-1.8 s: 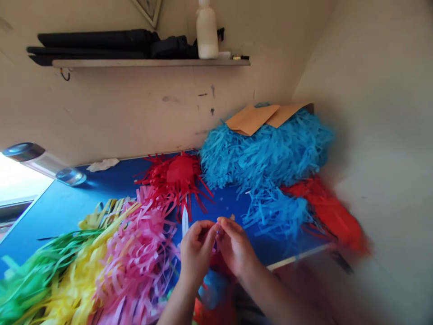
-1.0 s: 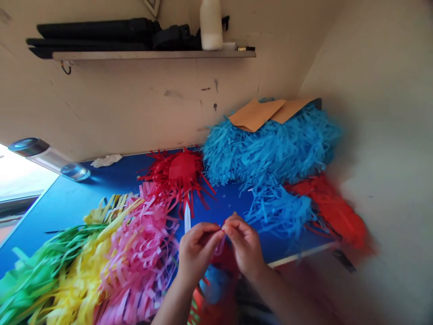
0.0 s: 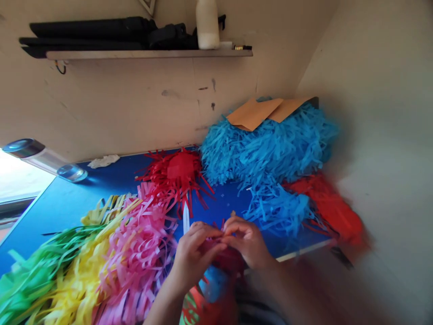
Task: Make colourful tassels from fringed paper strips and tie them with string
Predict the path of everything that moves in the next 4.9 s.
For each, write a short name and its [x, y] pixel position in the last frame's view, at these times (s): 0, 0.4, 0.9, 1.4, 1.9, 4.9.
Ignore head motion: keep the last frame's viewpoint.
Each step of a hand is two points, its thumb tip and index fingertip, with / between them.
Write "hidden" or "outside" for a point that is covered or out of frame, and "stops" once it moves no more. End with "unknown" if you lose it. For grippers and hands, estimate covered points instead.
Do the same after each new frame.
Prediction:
pink fringed paper tassel: [211, 244] [209, 241] [211, 231] [213, 233] [212, 234] [213, 278]
left hand: [225, 244]/[222, 239] [218, 238]/[221, 239] [226, 237]/[230, 238] [233, 236]/[237, 239] [230, 240]/[235, 242] [211, 248]/[207, 247]
right hand: [221, 239]/[225, 240] [226, 233]/[226, 237] [235, 234]/[234, 238] [241, 234]/[241, 238] [239, 239]/[238, 243] [225, 239]/[224, 246]

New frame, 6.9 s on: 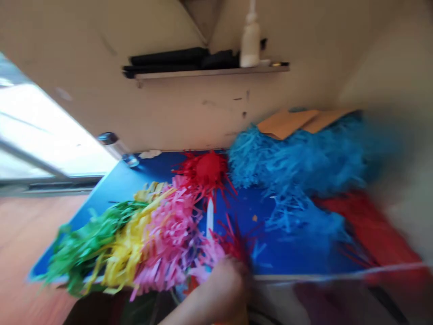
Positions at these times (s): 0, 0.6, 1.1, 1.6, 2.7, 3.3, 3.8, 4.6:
pink fringed paper tassel: [210, 256] [218, 259] stops
yellow fringed paper sheet: [127, 246] [127, 246] [127, 246] [127, 246] [127, 246] [135, 221] stops
left hand: [256, 298]/[257, 293] [132, 233]/[141, 225] [128, 204]/[128, 205] [133, 248]/[134, 253] [145, 229]/[147, 230] [139, 226]/[143, 227] [133, 229]/[137, 229] [140, 224]/[137, 229]

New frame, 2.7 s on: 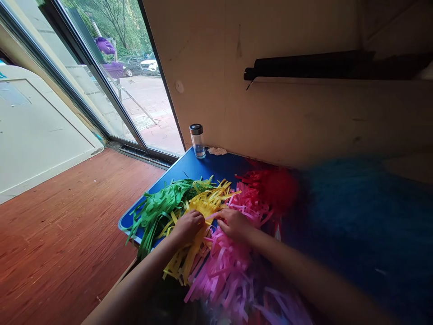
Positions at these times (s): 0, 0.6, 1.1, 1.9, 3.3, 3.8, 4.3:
yellow fringed paper sheet: [202, 212] [202, 212] [202, 213] [203, 213] hidden [182, 141] [308, 237]
right hand: [219, 220]/[214, 219] [216, 224]/[216, 221] [214, 217]/[213, 217] [212, 226]/[204, 215] [200, 244]/[208, 229] [205, 224]/[202, 219] unknown

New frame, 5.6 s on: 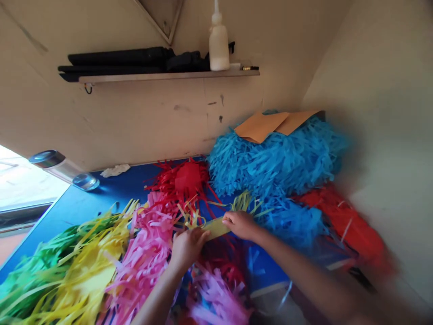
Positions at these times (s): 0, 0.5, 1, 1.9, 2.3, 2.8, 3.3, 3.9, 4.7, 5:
yellow fringed paper sheet: [216, 228] [216, 229] [216, 227] [217, 224] [215, 222] stops
left hand: [205, 232]/[204, 236] [205, 228]/[203, 235] [204, 226]/[201, 230] [208, 235]/[212, 232] [207, 229]/[208, 230] [204, 222]/[201, 224] [208, 228]/[210, 226] [204, 228]/[206, 230] [203, 224]/[205, 223] [208, 225]/[211, 227]

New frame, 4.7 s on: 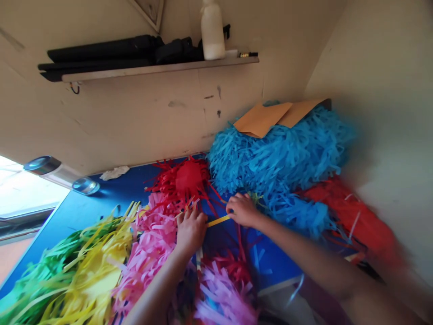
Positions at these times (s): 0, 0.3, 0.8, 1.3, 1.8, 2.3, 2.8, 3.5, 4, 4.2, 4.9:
yellow fringed paper sheet: [218, 220] [217, 219] [218, 221] [219, 220] [223, 218] [212, 220] [221, 269] [220, 280] [185, 267] [207, 279] [229, 265]
left hand: [206, 224]/[208, 222] [211, 225]/[214, 226] [210, 226]/[215, 226] [207, 225]/[207, 227] [212, 227]/[219, 225] [209, 225]/[214, 226] [204, 256]/[206, 255] [211, 262]/[212, 257] [165, 246]/[165, 243] [208, 244]/[206, 244] [229, 251]/[230, 252]
right hand: [229, 214]/[229, 215] [222, 218]/[225, 220] [222, 218]/[224, 221] [230, 217]/[232, 215] [227, 214]/[228, 215] [215, 222]/[217, 224] [209, 263]/[211, 256] [212, 258]/[215, 250] [237, 194]/[233, 193] [230, 206]/[226, 207] [235, 245]/[235, 240]

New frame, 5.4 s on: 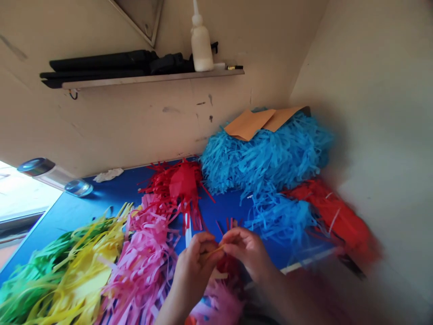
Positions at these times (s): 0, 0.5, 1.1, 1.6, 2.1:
yellow fringed paper sheet: [216, 264] [215, 260] [230, 256] [229, 262] [227, 268]
thin pale pink paper strip: [334, 220] [334, 220] [334, 220] [334, 214] [238, 245]
left hand: [220, 252]/[215, 243] [227, 252]/[230, 249] [240, 251]/[238, 250] unknown
right hand: [222, 247]/[224, 241] [234, 245]/[234, 251] [268, 237]/[266, 235] [338, 188]/[335, 190] [248, 243]/[246, 250]

